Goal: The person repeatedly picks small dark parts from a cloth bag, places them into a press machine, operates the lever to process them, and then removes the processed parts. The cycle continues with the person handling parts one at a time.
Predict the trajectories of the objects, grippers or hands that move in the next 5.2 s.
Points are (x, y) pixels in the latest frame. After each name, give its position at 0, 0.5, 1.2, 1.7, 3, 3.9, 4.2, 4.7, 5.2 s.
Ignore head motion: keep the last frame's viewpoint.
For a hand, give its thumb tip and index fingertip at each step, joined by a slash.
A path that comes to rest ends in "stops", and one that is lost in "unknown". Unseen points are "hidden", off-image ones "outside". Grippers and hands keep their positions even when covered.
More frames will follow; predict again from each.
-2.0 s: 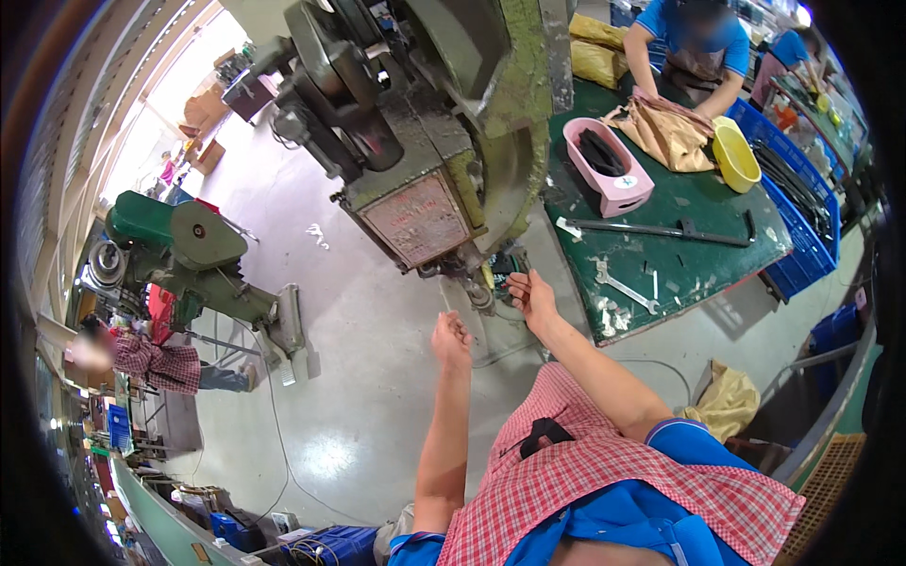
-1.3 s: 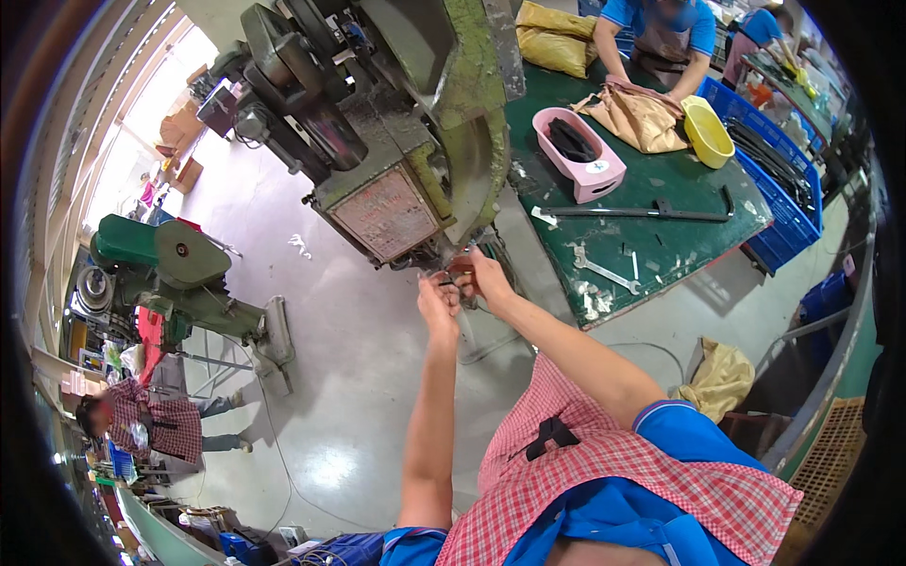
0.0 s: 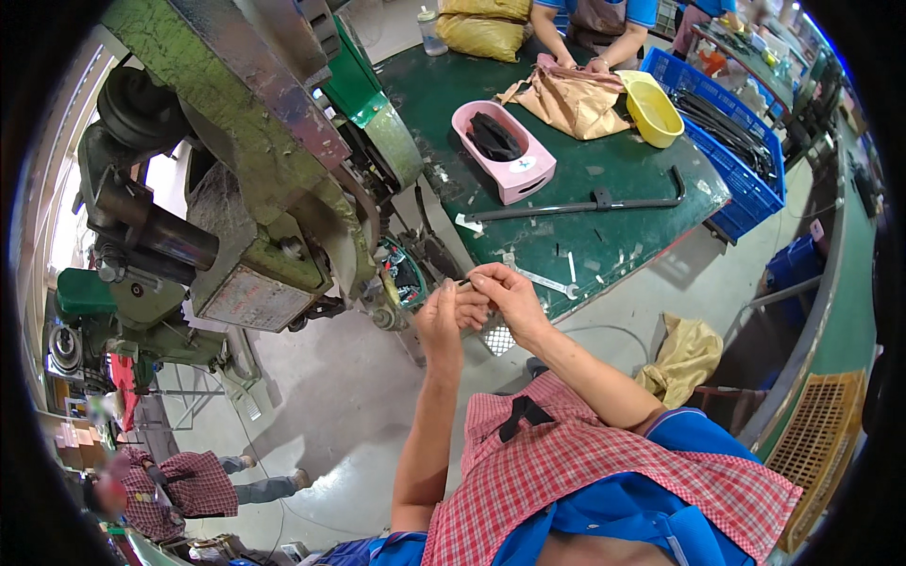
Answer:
dark metal die pin: (462, 283) (477, 313) (501, 363) hidden hidden hidden hidden hidden hidden
left hand: (446, 284)/(471, 286) (472, 312)/(479, 318) (492, 357)/(502, 359) (530, 386)/(537, 389) (513, 361)/(518, 366) (534, 350)/(536, 351) (529, 271)/(527, 266) (536, 251)/(536, 241) (537, 250)/(534, 241)
right hand: (478, 278)/(471, 276) (489, 311)/(484, 310) (549, 251)/(557, 247) (592, 241)/(597, 235) (573, 345)/(564, 339) (559, 351)/(553, 346) (573, 290)/(566, 287) (601, 232)/(596, 228) (599, 178)/(593, 175)

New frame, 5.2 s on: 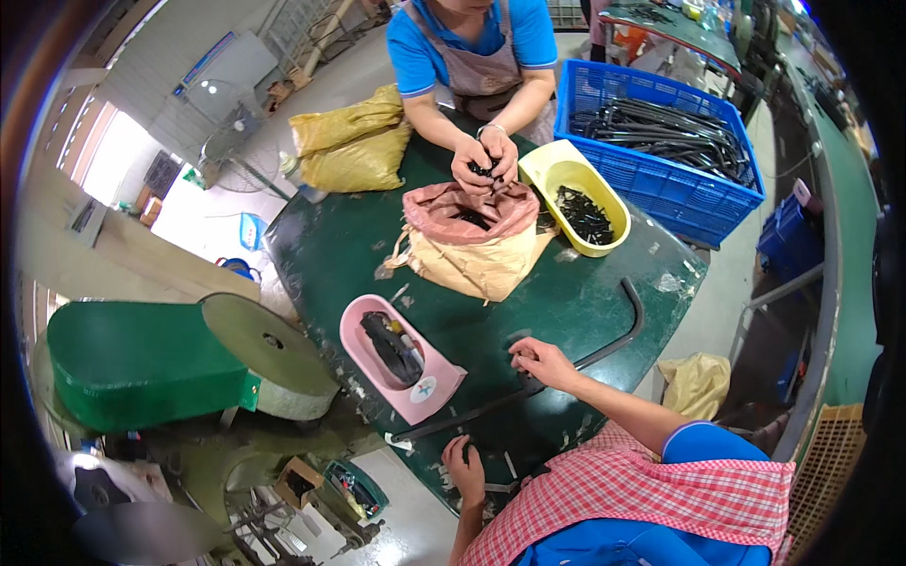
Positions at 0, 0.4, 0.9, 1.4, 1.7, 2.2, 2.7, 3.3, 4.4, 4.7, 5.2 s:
pink and tan woven sack: (471, 238) (471, 231) (477, 271) (474, 267) (469, 268) (495, 274) (494, 266) (499, 285) (506, 285) stops
left hand: (472, 449)/(468, 438) (471, 433)/(472, 423) (451, 277)/(407, 261) (417, 268)/(416, 252) (415, 275)/(410, 258) (435, 287)/(419, 271) (412, 293)/(419, 286) (432, 320)/(421, 308) (535, 455)/(542, 447) (523, 470)/(529, 462) (450, 545)/(451, 539)
right hand: (520, 358)/(514, 352) (483, 217)/(482, 210) (491, 327)/(491, 321) (505, 292)/(497, 285) (479, 276)/(474, 273) (514, 271)/(503, 271) (524, 240)/(516, 233) (513, 272)/(502, 265) (540, 351)/(538, 345) (543, 346)/(542, 342) (458, 501)/(456, 494)

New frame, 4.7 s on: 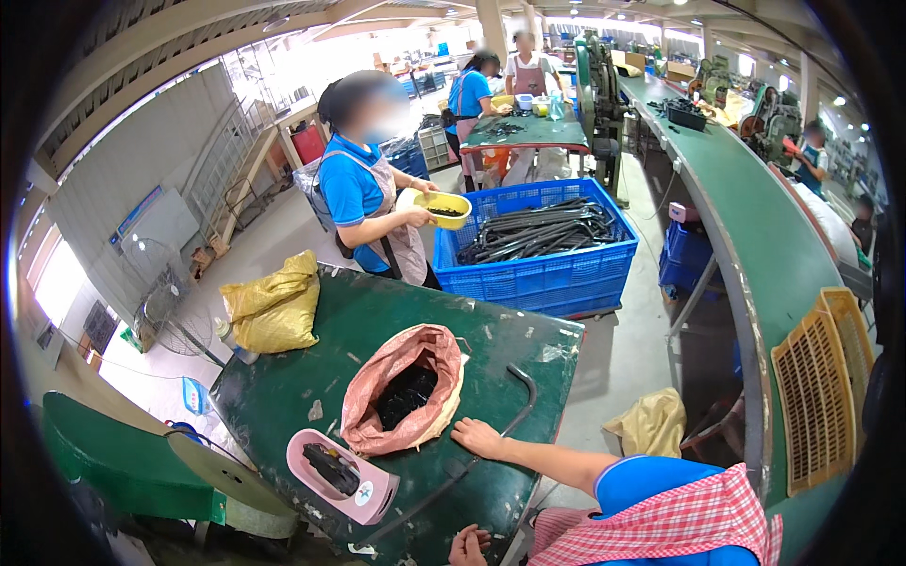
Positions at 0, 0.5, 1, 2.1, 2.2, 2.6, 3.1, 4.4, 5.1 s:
left hand: (473, 536)/(477, 528) outside outside outside outside outside outside outside outside
right hand: (461, 440)/(460, 437) outside outside outside outside outside (490, 539)/(482, 528) (489, 512)/(487, 496) outside

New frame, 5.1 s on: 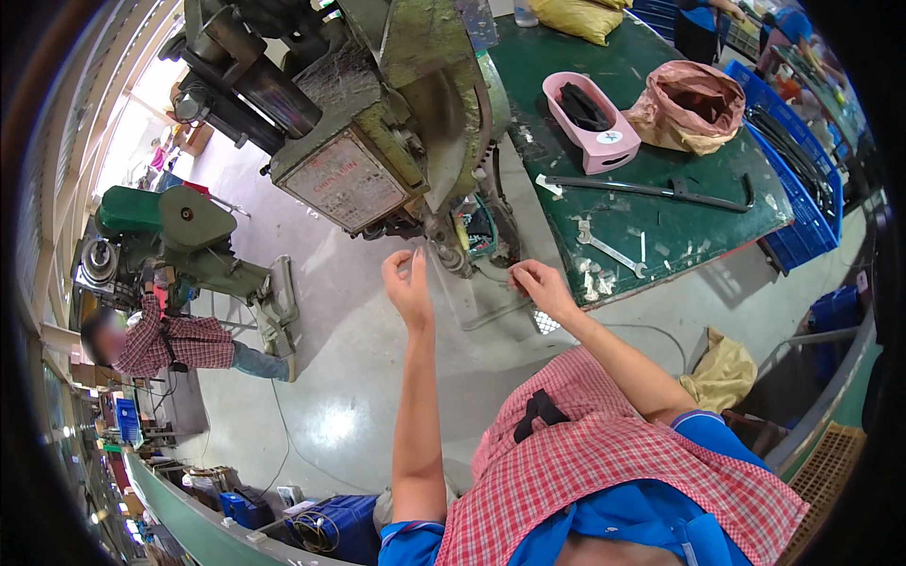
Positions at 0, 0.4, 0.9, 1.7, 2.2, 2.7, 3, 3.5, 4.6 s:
left hand: (418, 255)/(411, 255) (420, 273)/(418, 272) (460, 292)/(456, 288) (461, 286)/(451, 278) (457, 288)/(449, 281) (458, 284)/(455, 282) (456, 284)/(454, 281) (457, 285)/(456, 291) (465, 285)/(460, 280)
right hand: (519, 272)/(513, 274) (524, 278)/(518, 283) (474, 279)/(464, 278) (464, 280)/(453, 285) (455, 274)/(456, 292) (454, 272)/(454, 291) (464, 275)/(457, 286) (453, 277)/(455, 296) (655, 225)/(647, 225)

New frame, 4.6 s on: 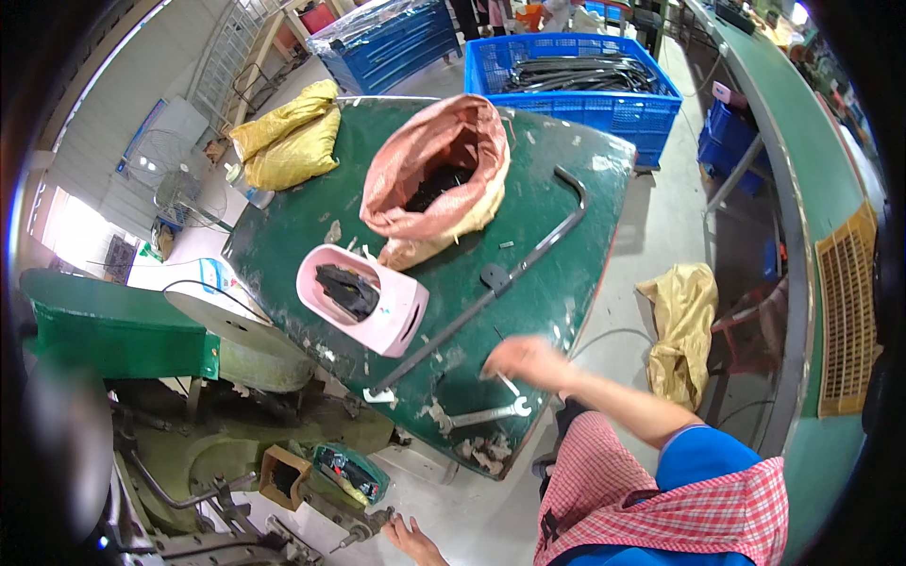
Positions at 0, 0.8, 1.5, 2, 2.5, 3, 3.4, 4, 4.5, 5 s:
small black rivet: (452, 368) hidden hidden (440, 380) (452, 393) (453, 384) (455, 392) (457, 385) (490, 388) hidden
left hand: (394, 521)/(389, 515) (492, 362)/(500, 359) (492, 333)/(492, 326) (464, 445)/(459, 431) (447, 407)/(442, 392) (448, 390)/(442, 373) (447, 396)/(444, 376) (446, 387)/(443, 366) (489, 401)/(483, 386) (482, 367)/(477, 359)
right hand: (499, 362)/(492, 366) (440, 206)/(440, 206) (502, 320)/(486, 319) (451, 376)/(450, 370) (463, 388)/(458, 388) (461, 382)/(466, 384) (459, 383)/(464, 386) (456, 374)/(463, 381) (495, 392)/(497, 396) (523, 336)/(526, 338)

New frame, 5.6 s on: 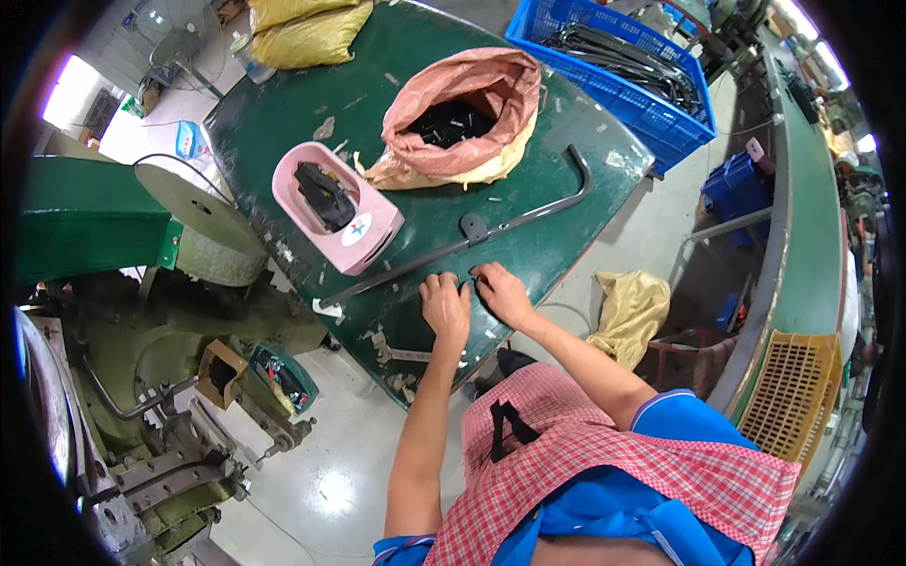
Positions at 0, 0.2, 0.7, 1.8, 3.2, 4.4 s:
left hand: (460, 286)/(452, 284) (462, 282)/(456, 286) (383, 253)/(390, 243) (351, 463)/(355, 456) (280, 447)/(287, 442) (246, 430)/(265, 417)
right hand: (481, 283)/(477, 272) (488, 281)/(486, 272) (512, 211)/(515, 207) (456, 271)/(457, 266) (304, 395)/(297, 401) (268, 392)/(268, 403)

